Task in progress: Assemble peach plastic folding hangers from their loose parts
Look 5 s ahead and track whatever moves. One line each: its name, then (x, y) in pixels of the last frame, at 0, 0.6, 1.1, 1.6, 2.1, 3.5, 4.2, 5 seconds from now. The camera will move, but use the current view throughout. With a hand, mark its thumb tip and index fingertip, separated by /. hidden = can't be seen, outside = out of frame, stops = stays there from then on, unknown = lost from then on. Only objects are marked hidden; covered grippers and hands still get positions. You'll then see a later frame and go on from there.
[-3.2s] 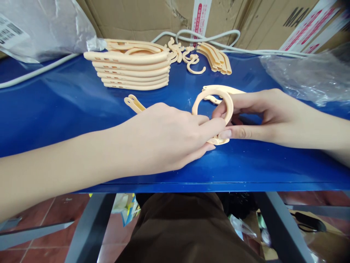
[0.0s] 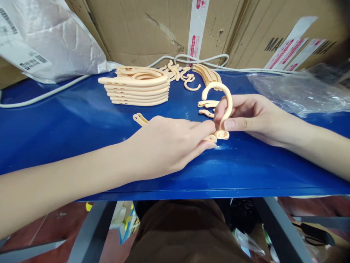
peach plastic hanger hook: (219, 106) (215, 113) (217, 115) (214, 118) (211, 120) (207, 124) (207, 126) (210, 126)
left hand: (212, 139)/(199, 142) (216, 141)/(201, 145) (217, 149)/(207, 140) (216, 150)/(207, 143) (211, 149)/(205, 145) (209, 148)/(204, 144) (211, 148)/(207, 143) (210, 148)/(209, 142)
right hand: (220, 141)/(219, 121) (217, 146)/(214, 131) (213, 146)/(217, 136) (211, 148)/(210, 139) (210, 149)/(209, 138) (210, 150)/(215, 144) (210, 152)/(214, 144) (210, 154)/(212, 147)

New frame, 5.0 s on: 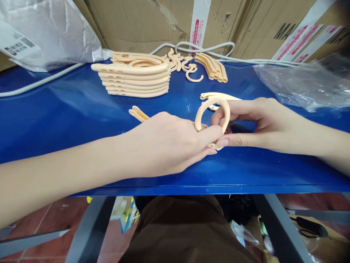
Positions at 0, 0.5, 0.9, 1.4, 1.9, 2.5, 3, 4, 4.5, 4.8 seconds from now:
peach plastic hanger hook: (214, 119) (219, 119) (220, 112) (224, 111) (223, 107) (238, 92) (241, 80) (234, 84) (223, 93) (221, 97)
peach plastic hanger arm: (172, 131) (170, 134) (169, 132) (170, 127) (172, 126) (170, 121) (180, 118) (178, 117) (183, 131) (184, 132)
left hand: (213, 142)/(211, 136) (213, 144)/(192, 151) (211, 147)/(194, 145) (209, 131)/(198, 143) (213, 122)/(199, 141) (213, 122)/(189, 139) (207, 122)/(187, 136) (207, 121)/(195, 129) (213, 140)/(207, 139) (214, 139)/(203, 142)
right hand: (213, 148)/(216, 141) (213, 149)/(211, 140) (211, 142)/(212, 145) (210, 139)/(213, 139) (208, 138)/(204, 133) (215, 121)/(216, 121) (218, 112)/(215, 116) (225, 102)/(225, 100) (219, 115)/(220, 111) (219, 117)/(219, 115)

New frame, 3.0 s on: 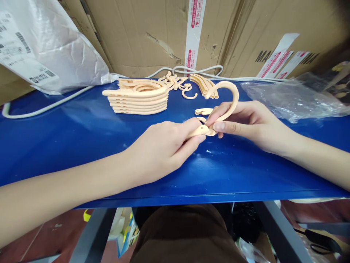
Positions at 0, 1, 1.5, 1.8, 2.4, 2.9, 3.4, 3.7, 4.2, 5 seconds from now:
peach plastic hanger hook: (223, 104) (219, 106) (212, 113) (210, 116) (206, 119) (202, 118) (199, 120) (194, 128) stops
peach plastic hanger arm: (178, 133) (176, 132) (180, 144) (182, 145) stops
left hand: (201, 136)/(184, 149) (201, 135)/(192, 142) (207, 152)/(202, 150) (207, 151)/(199, 154) (201, 156)/(213, 148) (203, 157)/(207, 151) (203, 156)/(205, 155) (204, 156)/(197, 160) (202, 156)/(203, 157) (205, 157)/(203, 156)
right hand: (207, 130)/(207, 131) (213, 121)/(214, 117) (210, 131)/(211, 127) (210, 132)/(210, 130) (207, 141)/(208, 140) (205, 137)/(210, 152) (206, 135)/(212, 153) (204, 144)/(215, 155) (203, 147)/(218, 156) (208, 144)/(217, 152)

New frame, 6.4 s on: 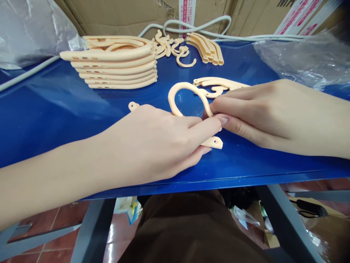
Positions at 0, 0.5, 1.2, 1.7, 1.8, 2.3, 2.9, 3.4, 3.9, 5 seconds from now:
peach plastic hanger hook: (191, 101) (191, 101) (192, 91) (216, 78) (216, 68) (228, 53) (234, 110) (236, 106) (237, 101) (243, 111)
peach plastic hanger arm: (176, 127) (176, 127) (178, 127) (173, 120) (172, 119) (169, 115) (165, 113) (163, 114) (162, 113) (165, 111)
left hand: (204, 139)/(209, 133) (200, 139)/(204, 137) (204, 137)/(197, 143) (209, 129)/(192, 134) (208, 128)/(192, 135) (206, 123)/(189, 130) (204, 117)/(195, 119) (197, 115)/(190, 123) (193, 116)/(185, 120) (201, 113)/(203, 100)
right hand: (214, 126)/(226, 130) (214, 124)/(225, 129) (220, 100)/(222, 116) (250, 51)/(251, 71) (251, 36)/(252, 63) (260, 10)/(259, 47) (210, 86)/(209, 91) (207, 120)/(223, 123) (211, 92)/(222, 102) (210, 92)/(222, 105)

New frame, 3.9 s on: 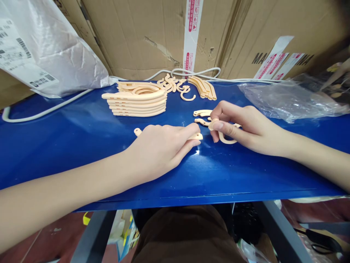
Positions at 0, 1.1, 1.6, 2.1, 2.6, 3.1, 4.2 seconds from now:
peach plastic hanger hook: (225, 132) (228, 140) (229, 142) (230, 142) (227, 140) (227, 140) (230, 143)
peach plastic hanger arm: (169, 135) (173, 135) (175, 135) (175, 136) (173, 134) (176, 133) (173, 128)
left hand: (194, 139)/(188, 142) (200, 138)/(201, 128) (206, 138)/(205, 129) (198, 139)/(200, 130) (200, 135)/(198, 133) (209, 136)/(206, 127) (203, 132)/(212, 126)
right hand: (207, 126)/(216, 130) (206, 128)/(216, 133) (209, 129)/(214, 134) (208, 133)/(216, 135) (206, 128)/(213, 132) (206, 125)/(212, 129) (205, 140)/(209, 133)

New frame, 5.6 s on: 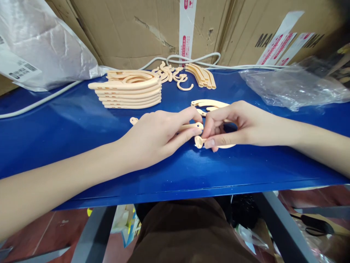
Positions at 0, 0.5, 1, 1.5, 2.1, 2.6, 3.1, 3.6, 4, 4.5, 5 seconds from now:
peach plastic hanger hook: (217, 140) (213, 149) (212, 143) (215, 141) (217, 141) (217, 142) (219, 146) (226, 144) (223, 129) hidden hidden
peach plastic hanger arm: (167, 125) (168, 127) (167, 127) (168, 128) (166, 129) (167, 129) (167, 129) (168, 129) (167, 129) (175, 133) (168, 129)
left hand: (197, 128)/(197, 129) (197, 132)/(195, 135) (195, 133)/(191, 137) (195, 135)/(187, 142) (194, 136)/(183, 143) (194, 136)/(184, 143) (193, 136)/(184, 144) (194, 135)/(189, 138) (186, 137)/(188, 139) (203, 141)/(202, 148) (210, 137)/(183, 144)
right hand: (202, 155)/(205, 147) (201, 160)/(210, 153) (201, 155)/(205, 139) (199, 155)/(205, 143) (199, 150)/(205, 146) (201, 149)/(203, 148) (199, 151)/(206, 147) (197, 144)/(209, 140) (210, 122)/(211, 114) (208, 148)/(184, 128) (223, 129)/(234, 109)

